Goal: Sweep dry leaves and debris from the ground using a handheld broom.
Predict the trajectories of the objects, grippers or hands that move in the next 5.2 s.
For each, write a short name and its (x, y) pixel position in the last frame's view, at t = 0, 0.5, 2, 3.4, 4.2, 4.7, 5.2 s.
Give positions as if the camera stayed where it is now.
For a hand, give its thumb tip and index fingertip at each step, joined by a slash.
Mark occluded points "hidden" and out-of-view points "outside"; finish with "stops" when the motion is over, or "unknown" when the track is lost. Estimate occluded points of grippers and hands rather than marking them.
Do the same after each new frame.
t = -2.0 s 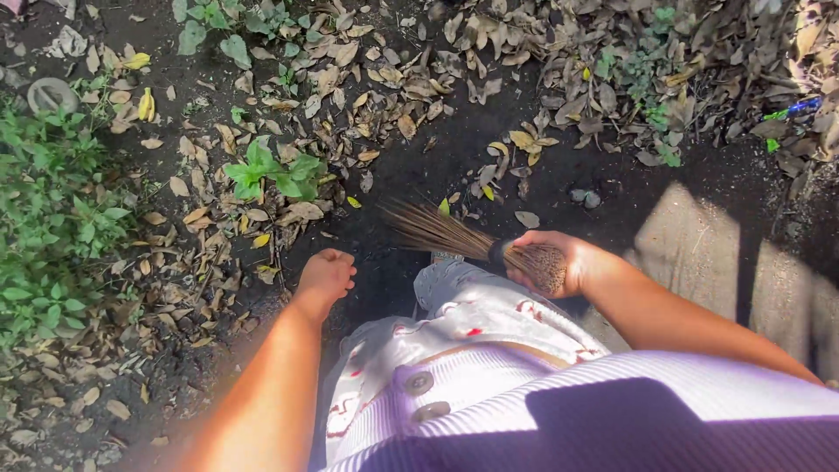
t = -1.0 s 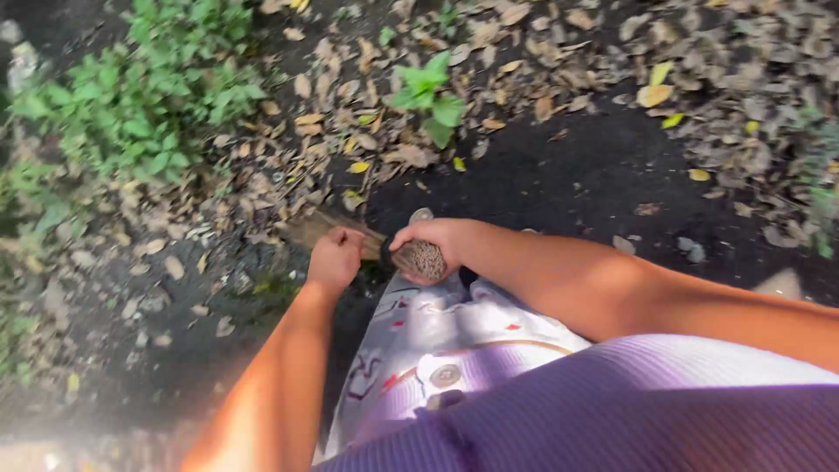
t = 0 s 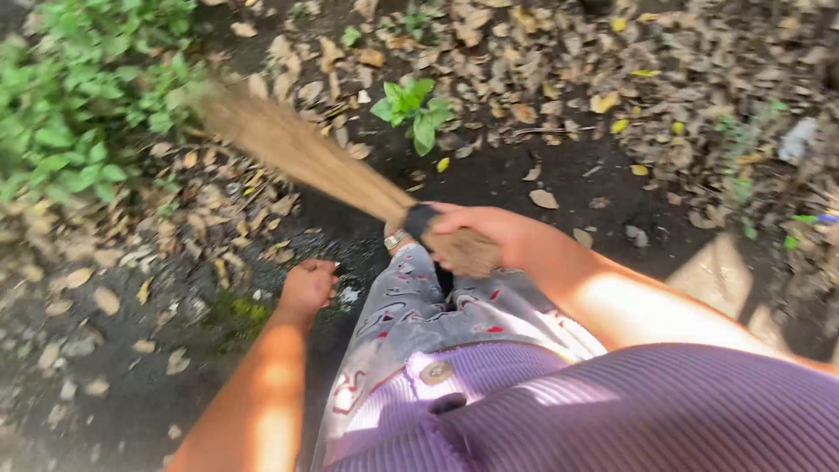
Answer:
stick broom with black band: (361, 187) (425, 98) (247, 209) (347, 135) outside outside outside
left hand: (330, 265)/(334, 270) (289, 310)/(296, 305) (281, 304)/(290, 309) (277, 314)/(283, 318) (206, 153)/(216, 156) (161, 27)/(172, 38) outside
right hand: (439, 228)/(415, 211) (467, 109)/(462, 125) (282, 189)/(292, 207) (392, 126)/(389, 144) outside/(381, 12) outside outside

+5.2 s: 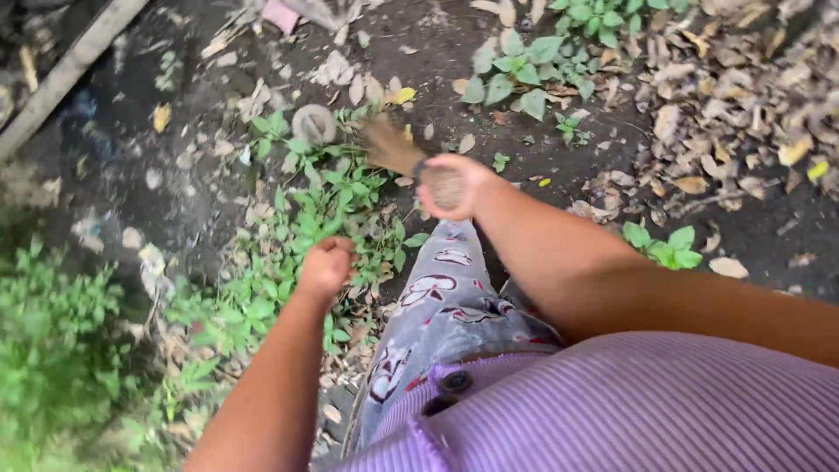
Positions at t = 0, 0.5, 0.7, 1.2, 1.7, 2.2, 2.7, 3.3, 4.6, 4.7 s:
stick broom with black band: (413, 164) (803, 116) (731, 114) outside outside outside outside outside outside outside
left hand: (344, 248)/(351, 247) (400, 165)/(405, 166) (449, 131)/(448, 138) (592, 65)/(591, 73) outside outside outside outside outside outside
right hand: (430, 161)/(425, 177) (780, 163)/(743, 163) (756, 185)/(709, 195) outside outside outside outside outside outside outside

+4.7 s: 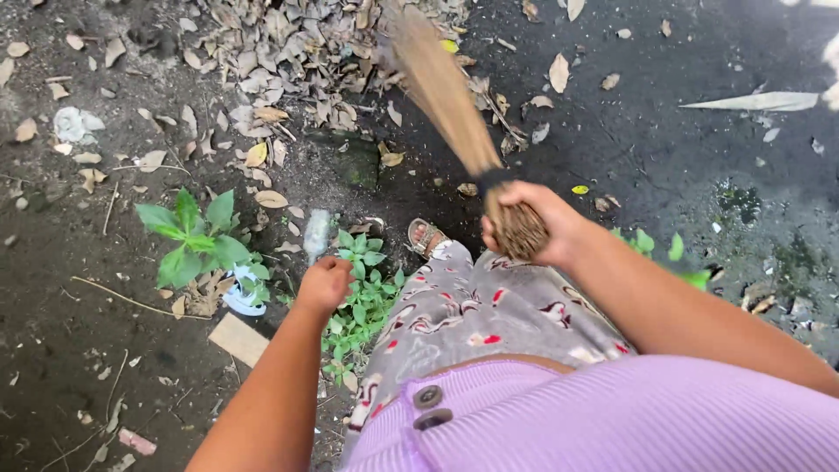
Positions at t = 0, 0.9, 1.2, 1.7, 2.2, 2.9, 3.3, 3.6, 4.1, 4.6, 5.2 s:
stick broom with black band: (465, 131) (644, 159) (508, 43) outside outside outside outside outside outside (521, 31) outside
left hand: (344, 263)/(349, 266) (387, 211)/(389, 219) (400, 155)/(403, 164) (408, 57)/(410, 72) (329, 10)/(330, 30) outside/(349, 12) outside outside outside (284, 109)/(294, 117) (272, 141)/(281, 140)
right hand: (502, 197)/(493, 198) (628, 163)/(615, 172) (526, 64)/(516, 78) (626, 31)/(613, 50) outside outside/(624, 16) outside outside outside (519, 5)/(515, 24) outside

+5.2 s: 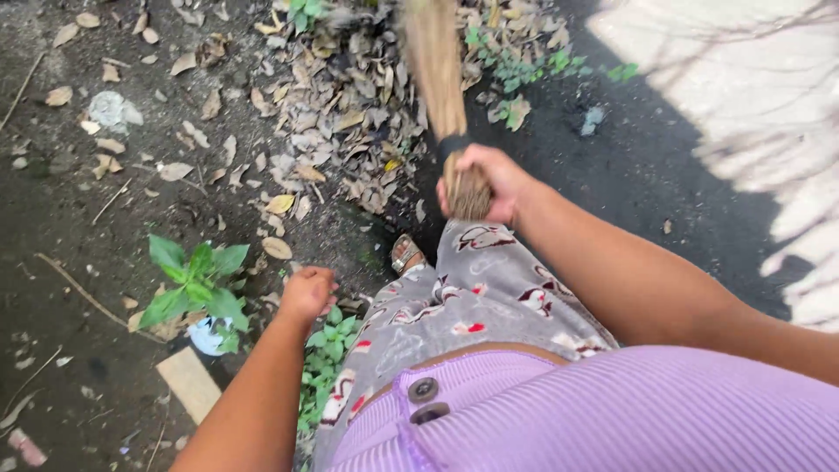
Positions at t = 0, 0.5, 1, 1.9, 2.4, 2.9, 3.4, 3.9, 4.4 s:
stick broom with black band: (446, 105) (435, 105) outside outside (317, 188) outside (251, 145) outside (336, 69)
left hand: (328, 278)/(335, 276) (362, 196)/(367, 203) (421, 109)/(425, 120) (403, 162)/(407, 171) (322, 212)/(331, 217) (332, 217)/(340, 221) (297, 213)/(307, 218) (308, 211)/(317, 215) (309, 185)/(316, 192)
right hand: (461, 165)/(445, 173) (466, 77)/(463, 98) outside outside (328, 180)/(341, 192) outside (255, 131)/(272, 144) outside (363, 38)/(368, 63)

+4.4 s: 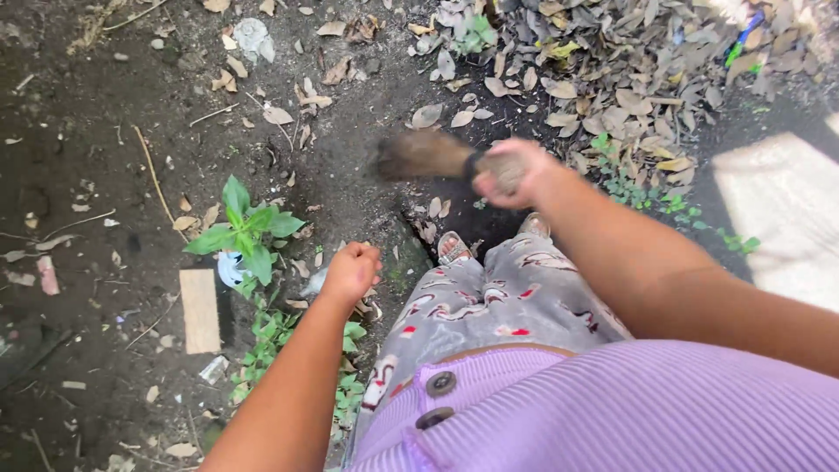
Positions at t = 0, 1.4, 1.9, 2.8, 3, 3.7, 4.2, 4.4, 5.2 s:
stick broom with black band: (452, 161) outside outside outside outside outside outside outside outside
left hand: (375, 252)/(378, 257) (738, 175)/(724, 184) (816, 95)/(792, 107) outside outside outside outside outside outside
right hand: (491, 151)/(484, 168) outside outside outside outside outside outside outside outside

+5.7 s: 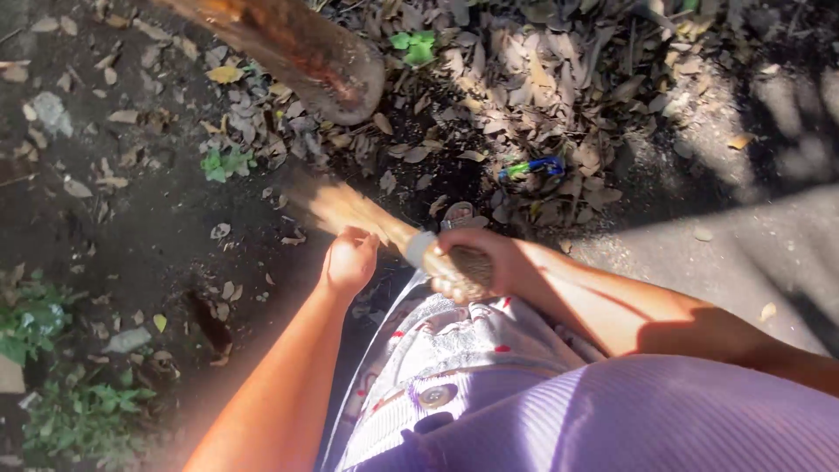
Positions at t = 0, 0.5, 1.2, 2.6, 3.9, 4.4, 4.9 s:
stick broom with black band: (391, 233) (494, 102) (646, 365) (747, 222) outside outside outside
left hand: (373, 238)/(365, 243) (359, 264)/(357, 271) (457, 214)/(454, 218) (570, 255)/(555, 253) (689, 39)/(666, 51) (786, 69)/(760, 82) (785, 50)/(771, 61)
right hand: (438, 244)/(435, 266) (515, 100)/(505, 116) (666, 367)/(642, 364) (726, 295)/(709, 294) outside/(838, 90) outside outside

